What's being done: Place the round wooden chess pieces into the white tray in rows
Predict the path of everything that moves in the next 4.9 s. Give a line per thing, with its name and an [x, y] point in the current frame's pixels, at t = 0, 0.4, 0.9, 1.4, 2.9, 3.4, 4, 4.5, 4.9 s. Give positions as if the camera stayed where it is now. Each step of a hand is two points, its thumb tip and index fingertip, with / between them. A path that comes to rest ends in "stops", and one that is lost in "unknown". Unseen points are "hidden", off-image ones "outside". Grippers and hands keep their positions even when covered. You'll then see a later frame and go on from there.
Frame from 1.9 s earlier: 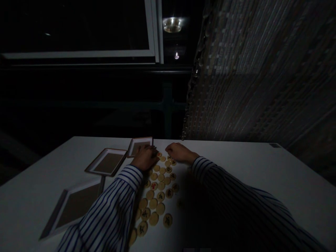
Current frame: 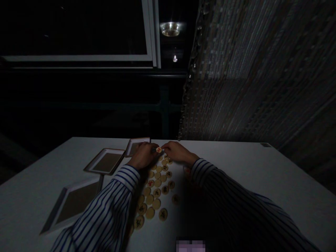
round wooden chess piece with red character: [159, 150] [164, 151] [175, 158] [183, 166] [185, 173] stops
left hand: [159, 151]/[159, 149] [163, 153]/[165, 150] [175, 161]/[175, 155] [185, 169]/[184, 163] [185, 173]/[183, 171] stops
right hand: [165, 150]/[160, 151] [170, 150]/[164, 150] [180, 158]/[175, 158] [187, 167]/[183, 164] [187, 173]/[183, 169] [187, 173]/[184, 170] [188, 170]/[183, 166] [184, 175]/[181, 167] [185, 174]/[181, 166]

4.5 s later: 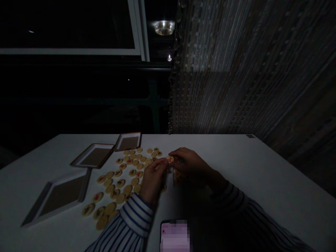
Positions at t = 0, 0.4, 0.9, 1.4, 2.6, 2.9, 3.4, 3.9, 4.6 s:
round wooden chess piece with red character: [170, 160] [171, 160] [179, 155] [184, 157] [184, 160] [183, 161] [183, 160] [183, 161] hidden
left hand: [169, 160]/[169, 159] [170, 161]/[170, 160] [177, 175]/[176, 167] [178, 183]/[178, 173] stops
right hand: [171, 163]/[168, 156] [172, 163]/[169, 156] [180, 158]/[177, 153] [184, 159]/[182, 159] [185, 162]/[187, 164] [185, 162]/[185, 163] [184, 161]/[185, 162] [183, 164]/[182, 161] [183, 164]/[182, 162]

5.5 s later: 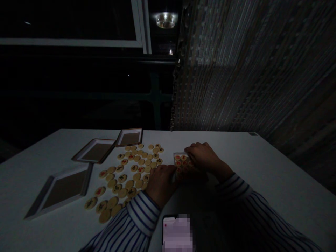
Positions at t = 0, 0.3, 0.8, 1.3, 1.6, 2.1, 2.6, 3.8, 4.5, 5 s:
left hand: [179, 178]/[180, 170] [179, 178]/[179, 171] [179, 178]/[179, 172] [179, 179]/[180, 172] [179, 180]/[179, 172] [176, 176]/[174, 167] [159, 168]/[157, 159] [123, 165]/[123, 157] [125, 163]/[125, 160] [126, 160]/[125, 156]
right hand: [190, 154]/[187, 153] [196, 152]/[195, 153] [199, 157]/[197, 156] [199, 157]/[197, 157] [199, 158]/[196, 157] [196, 151]/[194, 151] [193, 148]/[191, 145] [143, 152]/[143, 150] [133, 157]/[132, 158] [135, 157]/[134, 158]

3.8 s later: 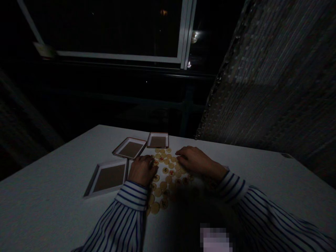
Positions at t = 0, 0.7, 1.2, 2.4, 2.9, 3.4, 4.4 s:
round wooden chess piece with red character: [156, 163] [157, 162] [157, 161] [174, 163] [195, 168] [203, 167] [206, 172]
left hand: [156, 165]/[155, 158] [157, 164]/[155, 161] [158, 161]/[156, 157] [179, 166]/[173, 160] [203, 173]/[196, 166] [211, 169]/[204, 166] [209, 173]/[207, 168]
right hand: [178, 157]/[175, 155] [166, 160]/[163, 160] [168, 160]/[165, 160] [189, 163]/[184, 158] [206, 165]/[199, 159] [215, 164]/[207, 160] [210, 172]/[205, 171]

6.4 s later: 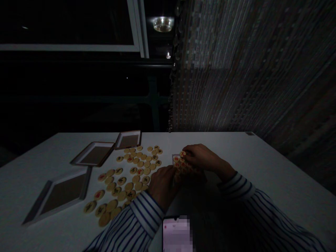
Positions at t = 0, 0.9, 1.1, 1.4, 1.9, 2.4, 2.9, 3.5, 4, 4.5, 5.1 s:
round wooden chess piece with red character: [183, 153] [189, 156] [189, 156] [189, 157] stops
right hand: [185, 156]/[182, 154] [190, 158]/[191, 157] [190, 158]/[191, 157] [191, 158]/[191, 157] [191, 158]/[192, 158] [191, 158]/[191, 159] [190, 158]/[191, 160] [190, 158]/[191, 159] [190, 158]/[191, 160] [192, 154]/[193, 157] [191, 152]/[191, 153]

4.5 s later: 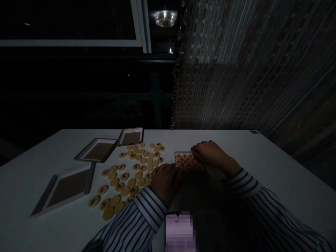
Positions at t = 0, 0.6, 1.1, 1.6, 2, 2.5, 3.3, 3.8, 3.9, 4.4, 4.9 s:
left hand: [180, 176]/[181, 169] [177, 173]/[177, 165] [172, 167]/[171, 160] [154, 161]/[153, 156] [134, 156]/[134, 150] [131, 160]/[130, 153] [131, 160]/[132, 155] [130, 159]/[131, 155] [130, 158]/[130, 154] [129, 155]/[129, 148] [129, 156]/[131, 150]
right hand: [194, 152]/[196, 154] [194, 149]/[194, 150] [195, 148]/[192, 148] [189, 150]/[186, 149] [176, 153]/[173, 151] [148, 152]/[146, 152] [134, 154]/[134, 156] [135, 155]/[132, 157] [135, 155]/[131, 157] [132, 149]/[128, 151] [135, 150]/[129, 149]

